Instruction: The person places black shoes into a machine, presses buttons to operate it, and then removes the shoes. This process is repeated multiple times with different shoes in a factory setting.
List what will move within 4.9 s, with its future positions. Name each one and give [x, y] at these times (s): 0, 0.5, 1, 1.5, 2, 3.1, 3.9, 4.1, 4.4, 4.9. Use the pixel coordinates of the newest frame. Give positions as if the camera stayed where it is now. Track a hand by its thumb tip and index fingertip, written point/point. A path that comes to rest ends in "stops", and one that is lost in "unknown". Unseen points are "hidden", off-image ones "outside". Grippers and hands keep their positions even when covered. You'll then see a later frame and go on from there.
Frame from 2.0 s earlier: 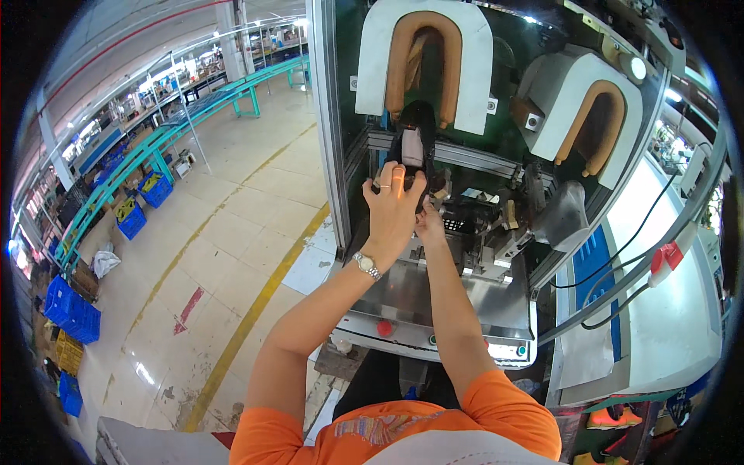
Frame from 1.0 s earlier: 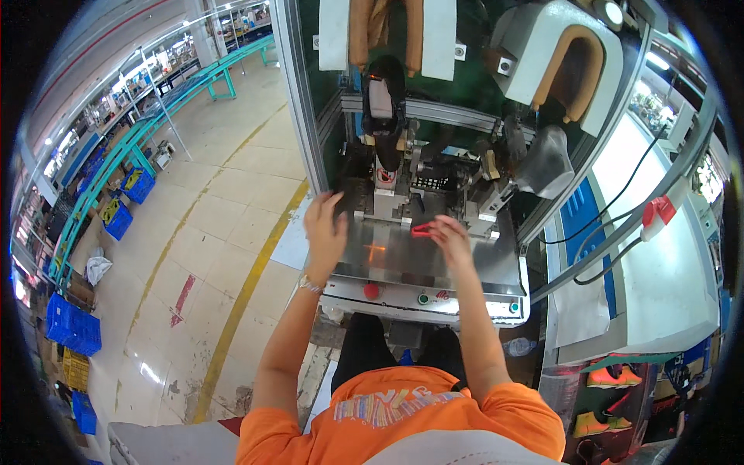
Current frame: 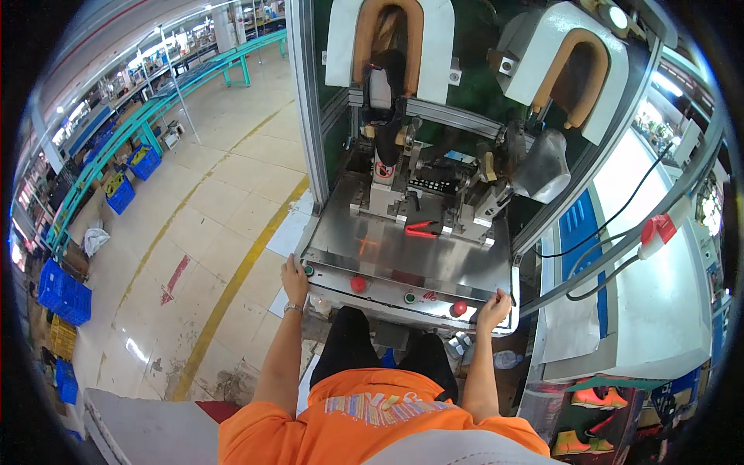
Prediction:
black leather ankle boot: hidden hidden hidden [576, 464] [576, 464] outside [574, 464] [585, 452] [578, 392] [472, 265]
left hand: [299, 265]/[290, 253] [296, 267]/[292, 256] [296, 267]/[291, 256] [294, 267]/[289, 256] [289, 261]/[278, 254] [276, 248]/[282, 254] [278, 256]/[286, 258] [277, 261]/[284, 262] [433, 354]/[432, 341] [457, 299]/[455, 278]
right hand: [495, 297]/[498, 292] [495, 298]/[499, 293] [497, 297]/[499, 292] [491, 301]/[495, 296] [485, 298]/[490, 294] [565, 445]/[563, 452] [570, 460]/[568, 463] [593, 463]/[594, 462] [566, 432]/[577, 409] [522, 309]/[508, 271]

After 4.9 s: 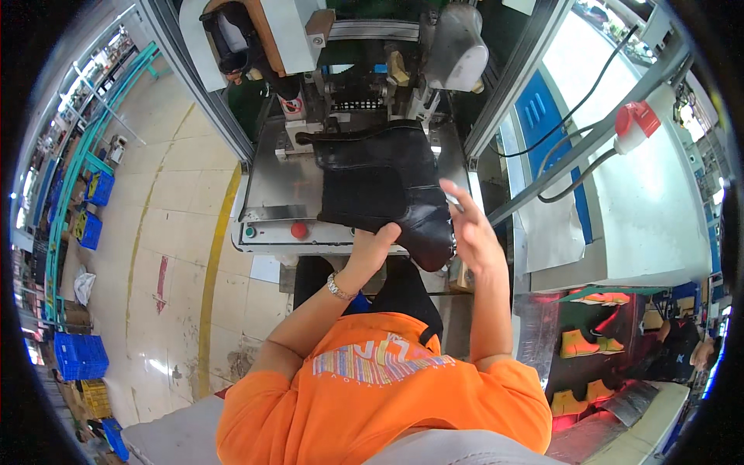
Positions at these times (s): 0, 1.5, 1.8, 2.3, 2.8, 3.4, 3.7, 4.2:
black leather ankle boot: [384, 186] [462, 71] [471, 78] [456, 58] [455, 62] [450, 63] [457, 62] [460, 62]
left hand: [391, 225]/[388, 201] [420, 57]/[417, 61] [451, 112]/[460, 92] [449, 135]/[471, 113] [450, 134]/[468, 120] [441, 135]/[458, 123] [451, 134]/[464, 118] [461, 155]/[476, 132]
right hand: [465, 227]/[444, 182] [482, 124]/[454, 112] [449, 131]/[437, 121] [436, 102]/[423, 96] [437, 108]/[425, 102] [436, 116]/[425, 110] [441, 116]/[431, 109] [450, 115]/[442, 110]

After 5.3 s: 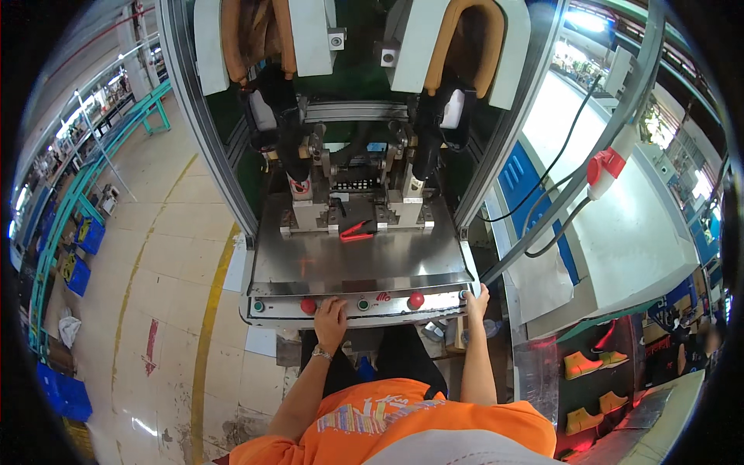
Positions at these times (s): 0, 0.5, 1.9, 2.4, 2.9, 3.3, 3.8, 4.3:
black leather ankle boot: [276, 114] [276, 114] [272, 123] [293, 241] [443, 235] [516, 369] [592, 334] [592, 334]
left hand: [342, 310]/[343, 302] [342, 310]/[344, 305] [234, 86]/[233, 77] [278, 141]/[269, 128] [472, 200]/[464, 194] [435, 257]/[439, 249] [401, 268]/[406, 262] [399, 278]/[404, 274]
right hand: [465, 293]/[482, 284] [465, 293]/[484, 284] [495, 286]/[487, 295] [450, 264]/[458, 246] [477, 281]/[483, 267] [562, 358]/[571, 345] [604, 353]/[610, 359] [557, 372]/[564, 370]

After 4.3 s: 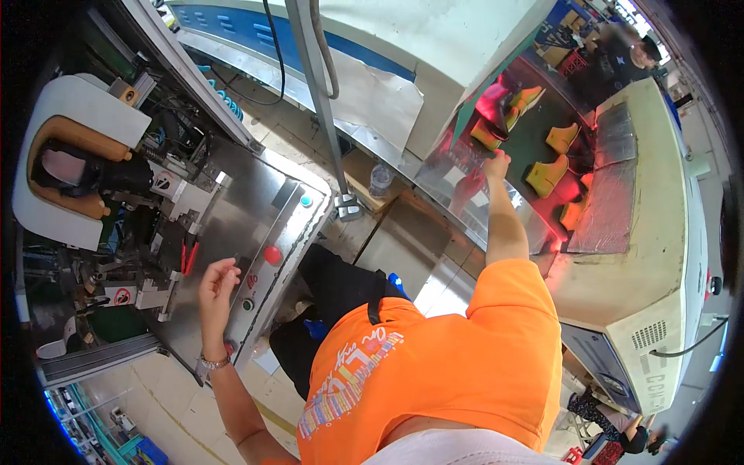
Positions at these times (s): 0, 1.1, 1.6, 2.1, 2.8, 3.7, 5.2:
black leather ankle boot: hidden [529, 141] [542, 150] [195, 316] outside [66, 344] [59, 325]
left hand: [231, 273]/[233, 263] [271, 306]/[272, 299] [366, 264]/[369, 240] [246, 290]/[266, 231] [171, 406]/[177, 366] [56, 334]/[52, 332] [91, 349]/[73, 339]
right hand: [489, 158]/[495, 151] [508, 157]/[510, 154] [580, 166]/[571, 148] [366, 272]/[339, 263] [182, 354]/[182, 353] [50, 290]/[45, 285] [111, 259]/[111, 264]

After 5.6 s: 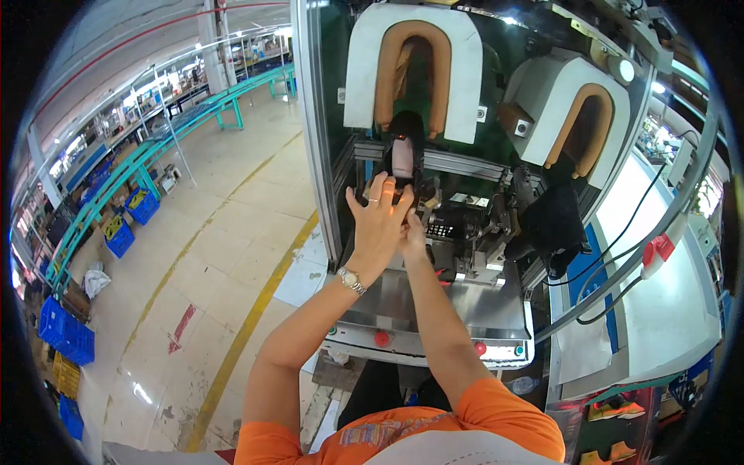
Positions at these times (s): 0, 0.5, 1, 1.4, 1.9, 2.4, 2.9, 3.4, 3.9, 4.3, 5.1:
black leather ankle boot: [552, 227] [552, 227] [552, 227] [552, 227] [552, 227] [552, 227] [552, 227] [553, 221] [558, 239] [543, 355] [551, 446]
left hand: [400, 211]/[405, 191] [401, 213]/[408, 193] [402, 217]/[409, 187] [398, 219]/[412, 186] [399, 222]/[412, 189] [399, 222]/[411, 191] [329, 330]/[312, 317] [347, 317]/[337, 297] [462, 330]/[473, 319] [541, 394]/[538, 340] [486, 397]/[479, 394]
right hand: [409, 209]/[403, 211] [410, 211]/[406, 215] [406, 212]/[401, 213] [406, 212]/[403, 216] [407, 215]/[403, 216] [410, 219]/[404, 217] [583, 289]/[586, 284] [587, 248]/[585, 231] [594, 282]/[599, 268] [571, 343]/[575, 329] [567, 435]/[569, 434]

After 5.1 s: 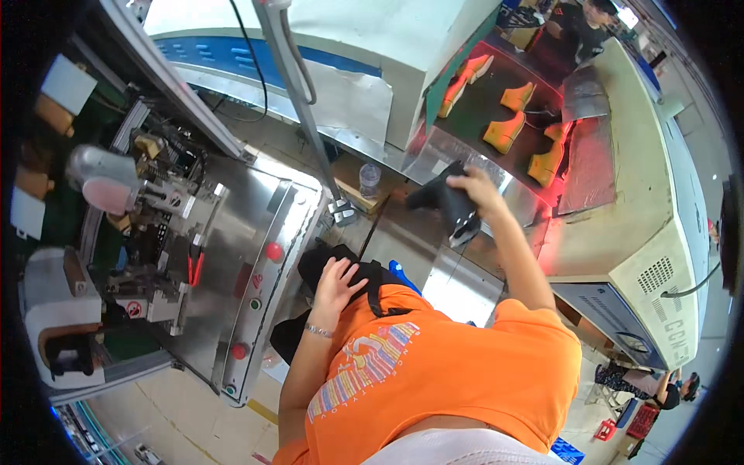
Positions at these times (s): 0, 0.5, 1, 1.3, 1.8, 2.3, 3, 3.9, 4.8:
black leather ankle boot: [451, 203] [510, 63] [494, 79] stops
black leather ankle boot: hidden [512, 162] [531, 148] [531, 136] [296, 192] [212, 219] [137, 184] [123, 170] [134, 165]
left hand: [338, 259]/[338, 255] [285, 279]/[289, 270] [296, 314]/[298, 308] [315, 280]/[315, 268] [387, 222]/[364, 185] [177, 272]/[149, 227] [128, 213]/[115, 215] [202, 222]/[153, 196] [198, 228]/[163, 201]
right hand: [449, 182]/[450, 175] [523, 55]/[523, 63] [509, 144]/[508, 148] [542, 120]/[543, 117] [431, 178]/[407, 123] [177, 143]/[171, 148] [169, 149]/[157, 171] [195, 177]/[190, 189] [178, 175]/[172, 179]

